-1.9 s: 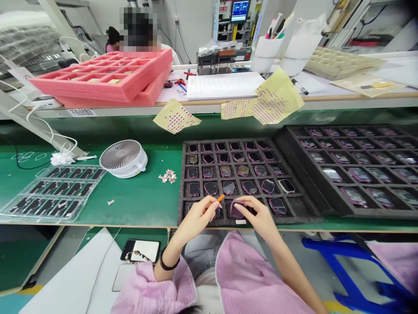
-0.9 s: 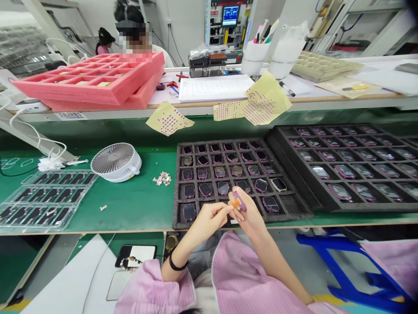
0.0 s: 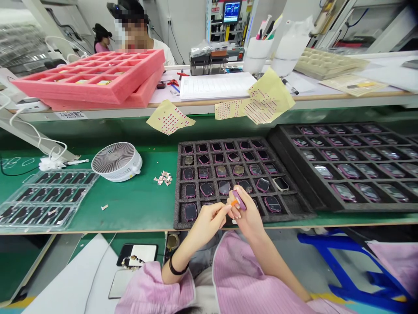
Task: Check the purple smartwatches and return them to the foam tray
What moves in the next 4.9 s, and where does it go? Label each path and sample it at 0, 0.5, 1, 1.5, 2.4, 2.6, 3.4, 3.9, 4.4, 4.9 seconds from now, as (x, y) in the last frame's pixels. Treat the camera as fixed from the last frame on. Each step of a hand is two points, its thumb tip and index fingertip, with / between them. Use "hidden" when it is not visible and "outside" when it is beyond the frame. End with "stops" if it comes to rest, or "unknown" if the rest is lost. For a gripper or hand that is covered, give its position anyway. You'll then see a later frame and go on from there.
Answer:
orange pry tool: (233, 204) (234, 205) (195, 193) (157, 185) (221, 204) (221, 204) (181, 194) (158, 185) (164, 193) (209, 204)
purple smartwatch with dark screen: (240, 201) (238, 202) (233, 206) (228, 210) hidden hidden hidden (233, 211) stops
purple smartwatch with dark screen: (210, 212) (210, 212) (210, 212) (210, 212) (227, 199) (228, 200) (214, 208) (208, 212) hidden hidden
purple smartwatch with dark screen: (190, 213) (190, 213) (190, 213) (190, 213) (190, 213) (190, 213) (190, 213) (190, 213) (187, 215) (211, 201)
left hand: (231, 206)/(231, 220) (233, 204)/(232, 221) (202, 192)/(199, 202) (162, 184)/(161, 183) (219, 206)/(221, 218) (220, 206)/(222, 220) (189, 190)/(186, 202) (164, 182)/(162, 182) (165, 195)/(170, 196) (206, 207)/(211, 217)

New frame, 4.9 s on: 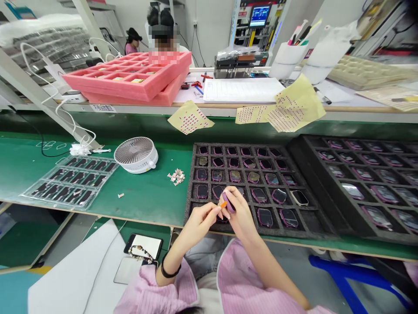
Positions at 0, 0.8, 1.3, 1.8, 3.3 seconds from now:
orange pry tool: (222, 206) (227, 208) (224, 203) (201, 199) (167, 178)
purple smartwatch with dark screen: (229, 202) (233, 204) (230, 202) (222, 202) (202, 169)
black foam tray of unlit watches: (249, 186) (249, 186) (249, 186) (249, 186) (241, 153)
left hand: (219, 208)/(222, 219) (225, 209)/(225, 225) (223, 204)/(223, 219) (206, 197)/(201, 208) (167, 180)/(168, 180)
right hand: (225, 191)/(225, 193) (227, 194)/(224, 195) (225, 191)/(226, 198) (226, 193)/(224, 193) (231, 181)/(230, 162)

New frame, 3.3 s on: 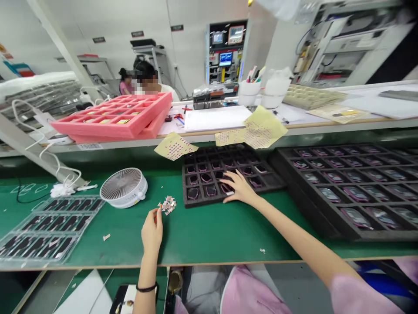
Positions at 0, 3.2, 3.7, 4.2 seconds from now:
orange pry tool: (158, 209) (159, 208) (184, 224) (174, 239)
black foam tray of unlit watches: (227, 173) (207, 157) stops
black foam tray of lit watches: (359, 185) hidden (265, 225) (246, 209)
left hand: (159, 212)/(160, 211) (159, 210)/(158, 209) (187, 225)/(192, 221) (185, 205)/(187, 201)

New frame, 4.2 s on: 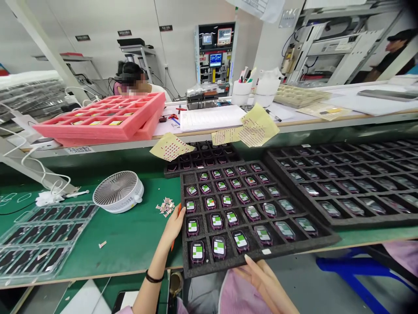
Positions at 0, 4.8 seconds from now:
orange pry tool: (173, 242) (162, 216)
black foam tray of lit watches: (245, 207) (234, 208)
left hand: (183, 206)/(185, 202) (165, 215)/(165, 215)

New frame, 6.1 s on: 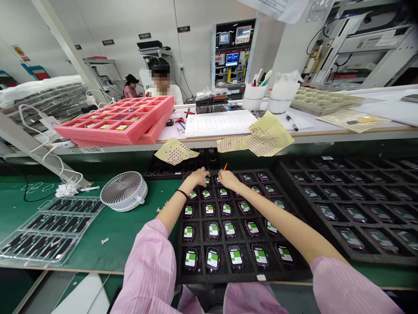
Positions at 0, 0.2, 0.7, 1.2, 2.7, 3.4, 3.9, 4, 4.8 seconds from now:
orange pry tool: (225, 168) (224, 171) (230, 172) (240, 173) (239, 173) (240, 173) hidden hidden hidden
purple smartwatch with lit screen: (206, 181) (205, 180) (211, 170) (216, 177) stops
purple smartwatch with lit screen: (219, 180) (217, 180) (224, 170) (231, 176) (228, 179) (231, 177) stops
left hand: (204, 187)/(210, 179) (205, 187)/(208, 177) (215, 174)/(212, 167) (216, 171)/(219, 169) (214, 171)/(218, 169) (217, 175)/(217, 168) (218, 176)/(218, 168) (216, 174)/(217, 168) (215, 172)/(218, 170)
right hand: (214, 177)/(216, 173) (214, 176)/(215, 173) (225, 167)/(221, 169) (233, 178)/(227, 169) (230, 178)/(225, 173) (230, 187)/(226, 171) (231, 180)/(227, 169) (232, 178)/(227, 169) (232, 175)/(227, 171)

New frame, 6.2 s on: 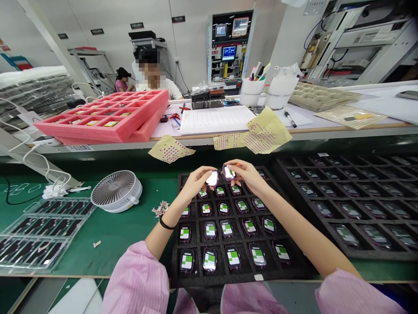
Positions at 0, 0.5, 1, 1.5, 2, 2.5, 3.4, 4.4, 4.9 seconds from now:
right hand: (227, 166)/(224, 166) (226, 169)/(225, 168) (226, 169)/(222, 169) (224, 179)/(222, 168) (226, 177)/(225, 168) (229, 169)/(224, 167) (228, 171)/(228, 168) (228, 178)/(223, 167) (227, 176)/(223, 167)

